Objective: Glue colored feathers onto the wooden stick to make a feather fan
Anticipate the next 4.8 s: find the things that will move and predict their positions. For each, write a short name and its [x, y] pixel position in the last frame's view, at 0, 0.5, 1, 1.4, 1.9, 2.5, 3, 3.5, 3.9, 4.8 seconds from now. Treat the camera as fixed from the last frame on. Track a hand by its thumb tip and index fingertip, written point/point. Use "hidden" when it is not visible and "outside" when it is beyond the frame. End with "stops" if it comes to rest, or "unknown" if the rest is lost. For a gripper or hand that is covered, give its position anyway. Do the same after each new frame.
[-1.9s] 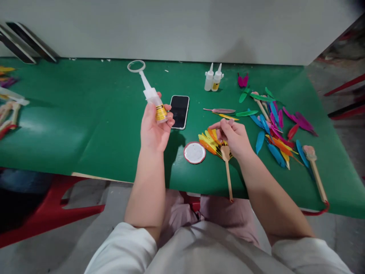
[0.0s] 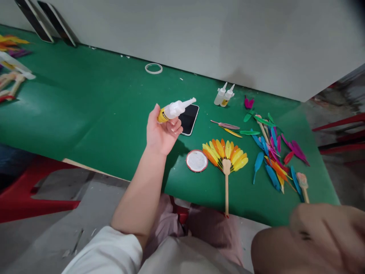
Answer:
white glue bottle with yellow label: [173, 111] [174, 112] [175, 113] [180, 118] [173, 126] [179, 129] [186, 127] [195, 124] [188, 126] [183, 131]
pink tweezers: hidden hidden [230, 225] [233, 155] [220, 155] [228, 155] [232, 156] stops
left hand: [156, 100]/[174, 111] [159, 102]/[174, 110] [159, 101]/[172, 110] [169, 105]/[178, 114] [161, 102]/[176, 119] [180, 111]/[182, 124] [201, 128]/[195, 130] [201, 131]/[201, 118] [202, 132]/[193, 122] [181, 126]/[193, 113]

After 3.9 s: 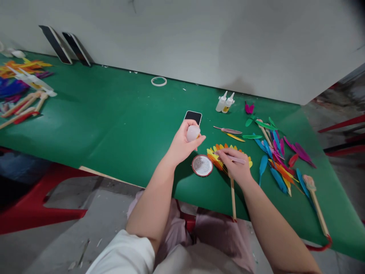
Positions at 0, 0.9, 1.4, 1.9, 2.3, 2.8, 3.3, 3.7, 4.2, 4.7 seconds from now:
white glue bottle with yellow label: [193, 133] [190, 137] [202, 140] [214, 147] [192, 134] [189, 131] [195, 135] [192, 142] [180, 140] [178, 142]
pink tweezers: [233, 158] [235, 158] [238, 158] [238, 160] [275, 138] [270, 138] [264, 142] [263, 142] [263, 141] [259, 143]
left hand: [207, 138]/[198, 129] [188, 133]/[198, 121] [213, 141]/[203, 130] [225, 150]/[215, 137] [207, 135]/[199, 133] [202, 134]/[193, 121] [210, 139]/[204, 133] [210, 141]/[198, 144] [198, 133]/[192, 143] [184, 128]/[174, 139]
right hand: [219, 152]/[217, 155] [219, 152]/[217, 156] [228, 151]/[221, 147] [225, 151]/[222, 153] [287, 132]/[279, 144] [263, 135]/[260, 132] [257, 136]/[255, 134] [259, 137]/[256, 135] [258, 137]/[255, 134] [279, 136]/[251, 134]

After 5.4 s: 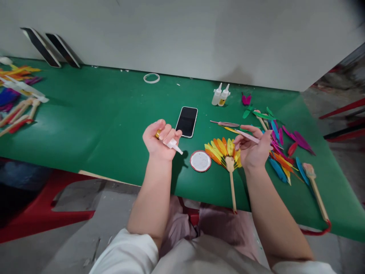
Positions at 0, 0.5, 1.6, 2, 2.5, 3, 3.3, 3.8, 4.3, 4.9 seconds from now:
white glue bottle with yellow label: [167, 141] [181, 130] [179, 134] [162, 134] [157, 137] [158, 138] [160, 137] [168, 122] [166, 121] [172, 122]
pink tweezers: [249, 137] [250, 136] [247, 136] [245, 136] [244, 138] [238, 142] [231, 144] [224, 147] [223, 149] [223, 161]
left hand: [165, 120]/[159, 133] [168, 114]/[181, 121] [184, 125]/[178, 123] [159, 113]/[156, 118] [138, 114]/[146, 125] [141, 114]/[145, 127] [144, 114]/[149, 123] [153, 113]/[160, 114] [150, 112]/[161, 115] [160, 111]/[170, 114]
right hand: [275, 128]/[242, 128] [269, 126]/[244, 129] [267, 125]/[241, 131] [266, 125]/[238, 132] [265, 126]/[235, 132] [260, 130]/[226, 137] [237, 134]/[218, 141] [219, 143]/[210, 145] [239, 137]/[212, 148] [212, 163]/[212, 159]

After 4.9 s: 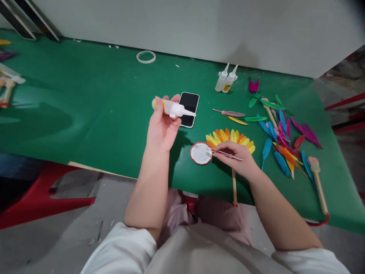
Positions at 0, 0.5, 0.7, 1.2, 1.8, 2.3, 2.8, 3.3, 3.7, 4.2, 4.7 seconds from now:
white glue bottle with yellow label: [171, 109] [172, 110] [171, 111] [171, 110] [171, 110] [172, 111] [178, 112] [174, 112] [175, 112] stops
pink tweezers: [226, 155] [229, 146] [227, 149] [222, 153] [221, 153] [235, 147] [240, 143] stops
left hand: [156, 96]/[168, 99] [157, 98]/[168, 101] [158, 97]/[168, 102] [158, 98]/[167, 102] [155, 96]/[167, 101] [160, 97]/[170, 101] [158, 93]/[177, 100] stops
right hand: [214, 156]/[214, 151] [215, 146]/[216, 145] [214, 150]/[214, 149] [212, 154]/[210, 154] [211, 154]/[210, 153] [219, 146]/[219, 144] [219, 140]/[223, 134] [218, 139]/[221, 134] [218, 139]/[222, 134] [217, 139]/[221, 133] [218, 139]/[224, 132]

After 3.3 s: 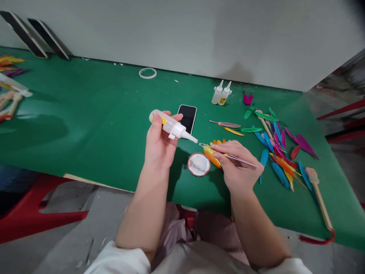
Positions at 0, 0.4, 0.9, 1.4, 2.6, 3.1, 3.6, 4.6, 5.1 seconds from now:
white glue bottle with yellow label: [171, 126] [172, 126] [173, 127] [174, 127] [178, 121] [183, 118] stops
pink tweezers: [231, 156] [231, 156] [232, 156] [232, 157] [259, 150] [230, 162] stops
tiny silver rhinestone: [200, 144] [201, 143] [202, 143] [202, 143] [229, 140] hidden hidden hidden hidden
left hand: [153, 109]/[169, 115] [153, 110]/[169, 115] [155, 110]/[170, 114] [157, 111]/[171, 115] [164, 110]/[172, 116] [170, 112]/[178, 114] stops
right hand: [213, 152]/[215, 148] [213, 152]/[216, 147] [212, 152]/[215, 147] [213, 152]/[217, 146] [240, 148]/[243, 143] [220, 161]/[218, 160] stops

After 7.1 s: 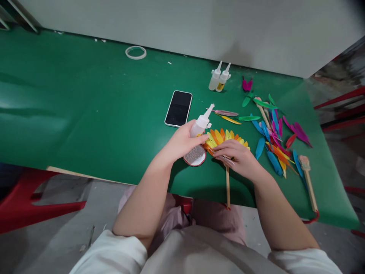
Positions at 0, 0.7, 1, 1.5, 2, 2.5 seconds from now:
white glue bottle with yellow label: [200, 126] [203, 128] [209, 132] [210, 135] stops
left hand: [210, 137]/[206, 130] [210, 137]/[208, 132] [214, 139]/[211, 136] [216, 142]/[210, 140] stops

